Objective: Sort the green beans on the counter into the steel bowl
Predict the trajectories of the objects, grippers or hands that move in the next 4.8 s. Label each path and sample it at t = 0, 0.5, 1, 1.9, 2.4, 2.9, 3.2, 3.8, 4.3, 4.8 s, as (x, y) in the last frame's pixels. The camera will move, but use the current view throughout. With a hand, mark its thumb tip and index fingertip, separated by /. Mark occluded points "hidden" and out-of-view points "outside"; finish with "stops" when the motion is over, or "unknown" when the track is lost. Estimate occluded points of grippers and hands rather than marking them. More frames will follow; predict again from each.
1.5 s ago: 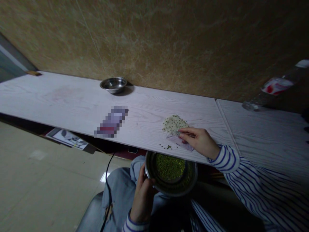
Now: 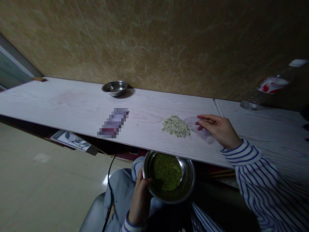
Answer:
clear plastic protractor: (198, 128) (187, 121) (191, 121) (199, 111) (195, 113) (199, 123) (184, 137) (176, 123) (184, 112) (178, 105)
steel bowl of green beans: (169, 176) (167, 179) (168, 182) (173, 180) (171, 175) (169, 174) (168, 173) (171, 175) stops
pile of rice mixed with green beans: (176, 127) (176, 127) (176, 127) (176, 127) (176, 127) (176, 127) (176, 127) (170, 123) (175, 123) (175, 123)
left hand: (151, 177)/(149, 161) (147, 176)/(148, 167) (146, 181)/(147, 172) (151, 172)/(152, 161) (151, 167)/(152, 158) unknown
right hand: (196, 121)/(196, 118) (188, 116)/(188, 110) (189, 117)/(190, 112) (199, 109)/(200, 105) (196, 111)/(196, 108) (197, 121)/(197, 116) (187, 135)/(181, 133) (178, 121)/(172, 119) (186, 110)/(182, 107) (178, 103)/(175, 101)

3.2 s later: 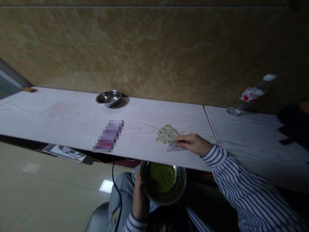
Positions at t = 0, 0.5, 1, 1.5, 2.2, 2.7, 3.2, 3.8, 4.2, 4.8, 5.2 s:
clear plastic protractor: (177, 146) (169, 131) (176, 121) (171, 113) (166, 122) (165, 130) (173, 130) (184, 134) (181, 140) (186, 144) (187, 145)
left hand: (145, 175)/(146, 165) (146, 177)/(147, 168) (145, 180)/(146, 169) (144, 179)/(146, 170) (144, 179)/(146, 170) (145, 181)/(145, 168) (145, 181)/(145, 168) (146, 181)/(146, 169) (147, 181)/(147, 170) stops
right hand: (179, 144)/(174, 142) (171, 130)/(166, 128) (178, 119)/(174, 116) (171, 111)/(168, 109) (165, 120)/(161, 118) (166, 127)/(161, 126) (174, 127)/(169, 125) (185, 131)/(181, 129) (183, 137)/(178, 134) (187, 142)/(182, 138) (189, 142)/(185, 139)

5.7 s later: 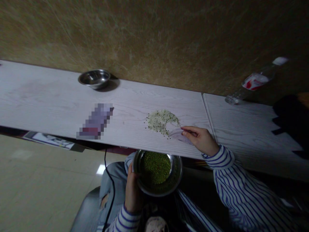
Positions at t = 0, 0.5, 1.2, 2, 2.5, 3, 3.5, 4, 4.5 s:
clear plastic protractor: (182, 136) (182, 138) (181, 139) (179, 141) (181, 136) (179, 137) (180, 139) (176, 141) (180, 138)
right hand: (183, 132)/(178, 129) (183, 134)/(179, 131) (183, 136)/(179, 132) (181, 138)/(176, 135) (183, 132)/(179, 129) (181, 133)/(176, 129) (181, 136)/(177, 133) (178, 138)/(174, 135) (183, 135)/(179, 131)

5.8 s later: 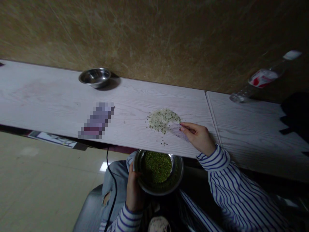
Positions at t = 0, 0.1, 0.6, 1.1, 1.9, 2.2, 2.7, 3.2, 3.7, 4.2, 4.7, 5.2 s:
clear plastic protractor: (180, 131) (177, 131) (176, 137) (171, 138) (172, 138) (175, 136) (178, 136) (172, 136) (169, 137) (175, 135) (178, 131) (173, 134)
right hand: (181, 128)/(177, 124) (178, 129)/(174, 125) (177, 133)/(173, 130) (174, 134)/(169, 131) (174, 134)/(169, 132) (177, 131)/(172, 128) (180, 132)/(176, 128) (173, 131)/(168, 128) (171, 133)/(166, 129) (176, 131)/(172, 127) (180, 127)/(176, 124) (175, 130)/(170, 127)

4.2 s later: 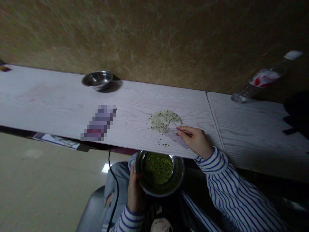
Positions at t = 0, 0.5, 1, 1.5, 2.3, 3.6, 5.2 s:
clear plastic protractor: (177, 137) (180, 133) (174, 135) (174, 134) (172, 135) (171, 137) (165, 135)
right hand: (178, 132)/(173, 128) (181, 129)/(177, 125) (176, 131)/(171, 128) (175, 130)/(171, 127) (174, 130)/(169, 127) (173, 132)/(168, 129) (167, 131)/(162, 128)

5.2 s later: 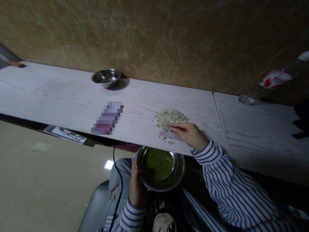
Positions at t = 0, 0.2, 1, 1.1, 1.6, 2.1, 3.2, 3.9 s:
clear plastic protractor: (170, 133) (176, 135) (164, 135) (163, 139) (175, 138) (198, 131) (193, 113) (174, 119)
steel bowl of green beans: (160, 168) (160, 168) (160, 169) (160, 169) (163, 174) (167, 176) (167, 171) (166, 171)
right hand: (172, 129)/(168, 126) (177, 131)/(173, 128) (165, 131)/(160, 129) (163, 134)/(158, 132) (175, 132)/(170, 129) (197, 125)/(195, 122) (193, 110)/(192, 107) (173, 117)/(170, 114)

